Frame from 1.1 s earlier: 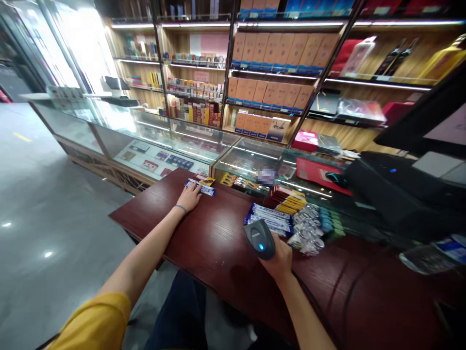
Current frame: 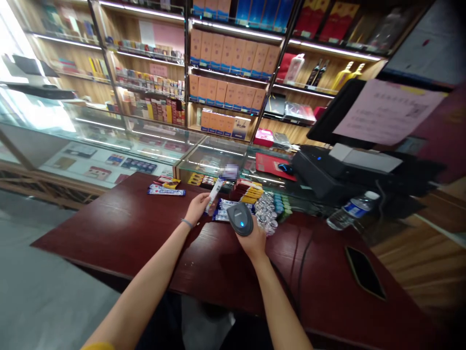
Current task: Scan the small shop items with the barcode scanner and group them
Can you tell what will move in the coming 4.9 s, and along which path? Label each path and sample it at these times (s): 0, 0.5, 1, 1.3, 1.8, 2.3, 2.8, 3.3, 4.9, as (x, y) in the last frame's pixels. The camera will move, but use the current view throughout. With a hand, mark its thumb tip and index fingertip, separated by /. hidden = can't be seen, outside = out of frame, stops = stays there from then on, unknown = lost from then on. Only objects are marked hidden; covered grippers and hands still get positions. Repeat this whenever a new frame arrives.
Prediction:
gray handheld barcode scanner: (240, 219) (236, 218) (274, 212) (276, 214) (272, 214) (253, 220) (233, 227) (237, 227) (267, 214)
blue and white snack bar: (215, 194) (212, 192) (235, 204) (245, 207) (245, 207) (233, 204) (233, 204) (233, 204) hidden
blue and white snack bar: (167, 192) (167, 192) (167, 192) (167, 192) (167, 192) (167, 192) (168, 192) (170, 192) (231, 203)
left hand: (211, 197)/(212, 196) (208, 198)/(209, 197) (221, 207)/(227, 204) (230, 208)/(239, 207) (231, 208)/(238, 206) (189, 198)/(195, 193) (163, 196)/(167, 186) (168, 195)/(169, 193) (218, 206)/(222, 203)
right hand: (238, 226)/(244, 214) (235, 227)/(240, 217) (263, 217)/(277, 213) (267, 216)/(279, 213) (262, 218)/(277, 213) unknown

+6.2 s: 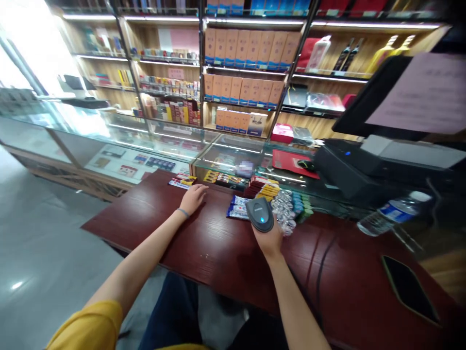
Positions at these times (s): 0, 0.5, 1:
gray handheld barcode scanner: (260, 215) (240, 221) (241, 221)
blue and white snack bar: (180, 185) (184, 187) (191, 190)
left hand: (204, 194)/(210, 188) (181, 191)/(183, 181) (186, 191)/(185, 190)
right hand: (254, 220)/(263, 212) (241, 225)/(242, 215) (242, 225)/(243, 216)

